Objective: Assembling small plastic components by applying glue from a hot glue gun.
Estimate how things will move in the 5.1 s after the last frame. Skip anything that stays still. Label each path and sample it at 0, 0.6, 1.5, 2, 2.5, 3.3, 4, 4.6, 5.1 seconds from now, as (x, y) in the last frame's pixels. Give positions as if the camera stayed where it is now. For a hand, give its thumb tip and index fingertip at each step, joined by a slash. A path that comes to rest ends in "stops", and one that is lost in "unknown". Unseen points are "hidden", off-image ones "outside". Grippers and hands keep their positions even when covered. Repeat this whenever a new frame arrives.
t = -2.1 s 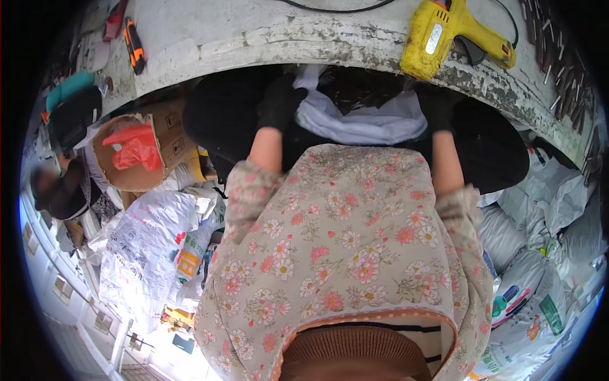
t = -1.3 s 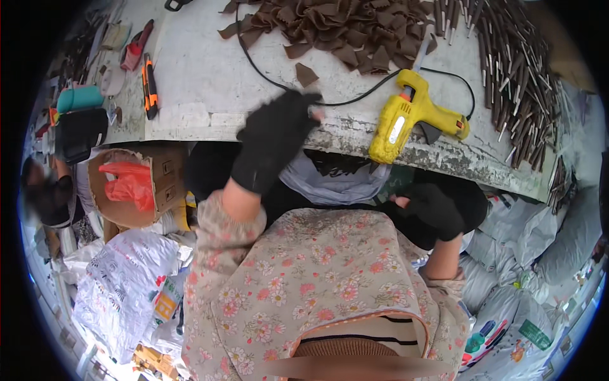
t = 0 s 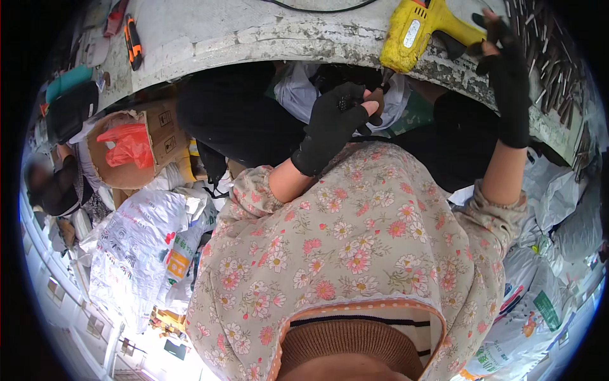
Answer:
brown fabric piece: (376, 100) (379, 95) (357, 117) (343, 118) (339, 107) hidden hidden hidden hidden
brown metal-tipped stem: (495, 33) (462, 35) (387, 136) (366, 129) (354, 111) hidden hidden hidden hidden
brown fabric piece: hidden hidden hidden hidden hidden hidden outside (370, 100) (380, 94)
brown metal-tipped stem: hidden hidden hidden hidden hidden hidden hidden (500, 29) (460, 29)
left hand: (370, 105)/(369, 94) (374, 97)/(374, 89) (351, 84)/(355, 100) (340, 91)/(346, 93) (327, 113)/(322, 107) outside outside (362, 102)/(364, 94) (372, 93)/(373, 86)
right hand: (487, 40)/(490, 16) (454, 49)/(465, 20) (416, 160)/(400, 135) (391, 157)/(366, 128) (358, 115)/(347, 97) (462, 97)/(452, 95) (526, 14)/(537, 17) (497, 48)/(505, 25) (450, 51)/(468, 20)

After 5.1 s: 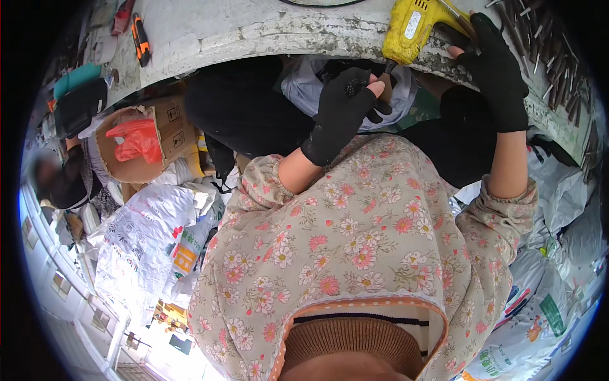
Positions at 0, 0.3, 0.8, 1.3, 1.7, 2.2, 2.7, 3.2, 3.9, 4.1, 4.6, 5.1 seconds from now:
brown fabric piece: (384, 87) (382, 87) (364, 92) (350, 91) (343, 85) (350, 99) (342, 102) hidden hidden hidden hidden hidden
brown metal-tipped stem: (463, 22) (459, 24) (409, 119) (396, 113) (390, 108) (383, 115) (362, 109) hidden hidden hidden hidden hidden
brown fabric piece: hidden hidden hidden hidden hidden hidden outside outside (381, 96) (382, 92) (384, 87) (359, 92)
brown metal-tipped stem: hidden hidden hidden hidden hidden hidden hidden hidden (530, 60) (486, 26) (464, 24) (412, 101)
left hand: (376, 85)/(377, 79) (373, 83)/(375, 81) (354, 62)/(361, 83) (353, 88)/(349, 58) (336, 58)/(340, 63) (344, 69)/(348, 80) (344, 107)/(340, 96) outside (373, 99)/(373, 86) (374, 96)/(374, 85) (377, 88)/(378, 82) (342, 62)/(360, 80)
right hand: (455, 45)/(471, 13) (460, 40)/(470, 10) (434, 143)/(423, 120) (423, 136)/(408, 108) (420, 128)/(404, 103) (418, 134)/(400, 113) (373, 121)/(365, 102) (351, 121)/(346, 110) (526, 57)/(523, 34) (479, 39)/(490, 13) (461, 42)/(470, 11) (432, 125)/(426, 91)

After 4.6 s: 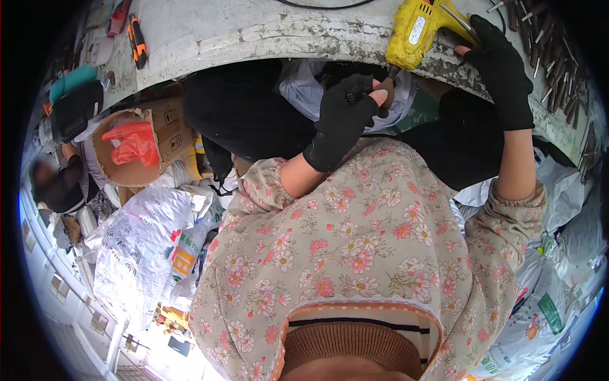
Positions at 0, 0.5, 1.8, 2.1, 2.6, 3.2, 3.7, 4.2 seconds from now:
brown fabric piece: (386, 91) (362, 97) (353, 103) hidden hidden hidden hidden hidden
brown metal-tipped stem: (466, 29) (414, 107) (362, 108) hidden hidden hidden hidden hidden
brown fabric piece: hidden hidden hidden hidden outside (382, 95) (387, 91) (370, 95)
brown metal-tipped stem: hidden hidden hidden hidden hidden (506, 33) (466, 31) (439, 79)
left hand: (379, 93)/(379, 86) (345, 66)/(362, 84) (355, 105)/(352, 96) (347, 20)/(348, 5) outside (375, 97)/(376, 90) (380, 90)/(382, 88) (355, 74)/(368, 87)
right hand: (462, 46)/(472, 15) (434, 131)/(429, 97) (353, 97)/(349, 82) (338, 91)/(331, 79) (531, 28)/(536, 19) (494, 32)/(501, 18) (459, 49)/(471, 17) (443, 98)/(443, 69)

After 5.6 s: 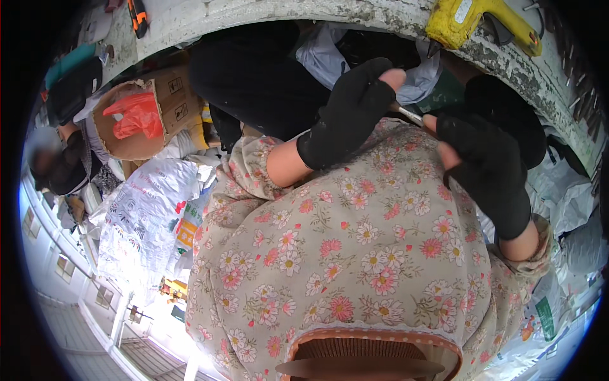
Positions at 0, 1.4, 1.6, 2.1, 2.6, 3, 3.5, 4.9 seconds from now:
brown fabric piece: hidden (363, 8) (374, 34) (412, 71) (416, 68) (398, 67) (403, 81) hidden
brown metal-tipped stem: hidden hidden (527, 8) (501, 24) (505, 21) (467, 71) (444, 113) hidden
left hand: (404, 87)/(400, 89) (360, 14)/outside (373, 45)/(367, 26) (406, 77)/(404, 63) (408, 70)/(407, 60) (381, 39)/(396, 53) (411, 53)/(408, 75) outside

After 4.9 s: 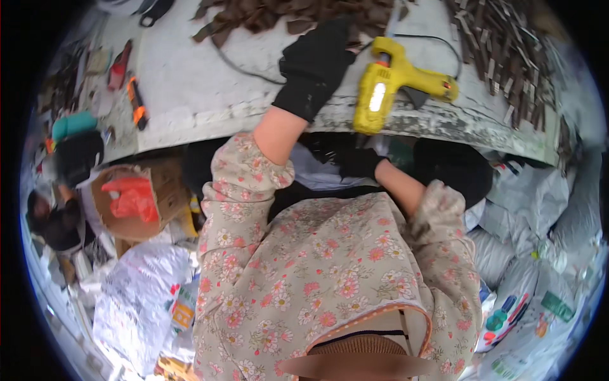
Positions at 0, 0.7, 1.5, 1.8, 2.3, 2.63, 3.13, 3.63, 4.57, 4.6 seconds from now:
brown fabric piece: hidden (315, 87) (346, 156) (356, 158) (356, 153) (346, 160) (343, 168) (342, 178) hidden hidden
brown metal-tipped stem: hidden hidden (429, 74) (425, 73) (423, 76) (407, 93) (382, 186) (366, 188) hidden hidden
left hand: (356, 54)/(347, 24) (320, 100)/(312, 77) (346, 162)/(349, 154) (350, 159)/(358, 156) (350, 152)/(355, 147) (331, 144)/(344, 153) (333, 143)/(343, 163) (340, 159)/(344, 168) (344, 105)/(348, 84) (349, 99)/(355, 76)
right hand: (337, 168)/(329, 154) (500, 54)/(496, 46) (416, 96)/(427, 64) (415, 100)/(426, 62) (423, 96)/(428, 63) (415, 120)/(414, 92) (404, 204)/(390, 185) (389, 203)/(375, 184) (338, 165)/(338, 157) (343, 174)/(343, 168)

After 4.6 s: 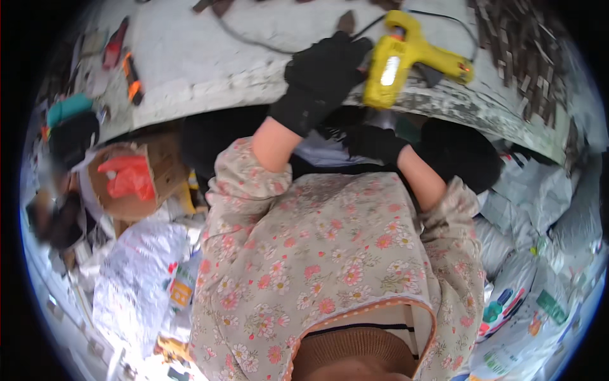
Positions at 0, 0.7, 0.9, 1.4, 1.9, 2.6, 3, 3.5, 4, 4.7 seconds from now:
brown fabric piece: (346, 22) (341, 120) (354, 132) (366, 130) (354, 133) (354, 160) (342, 157) hidden hidden hidden
brown metal-tipped stem: hidden hidden (474, 68) (434, 56) (424, 73) (383, 172) (366, 166) (337, 134) hidden hidden
left hand: (358, 72)/(366, 48) (338, 127)/(330, 101) (350, 136)/(349, 121) (360, 130)/(363, 124) (344, 119)/(352, 126) (353, 134)/(356, 135) (352, 160)/(350, 153) (329, 147)/(325, 142) (346, 33)/(351, 18) (320, 102)/(314, 90)
right hand: (347, 151)/(347, 145) (493, 47)/(500, 39) (461, 73)/(473, 49) (431, 77)/(442, 45) (426, 99)/(431, 69) (416, 191)/(398, 171) (380, 183)/(371, 160) (338, 122)/(333, 111) (353, 147)/(344, 129) (482, 31)/(489, 25)

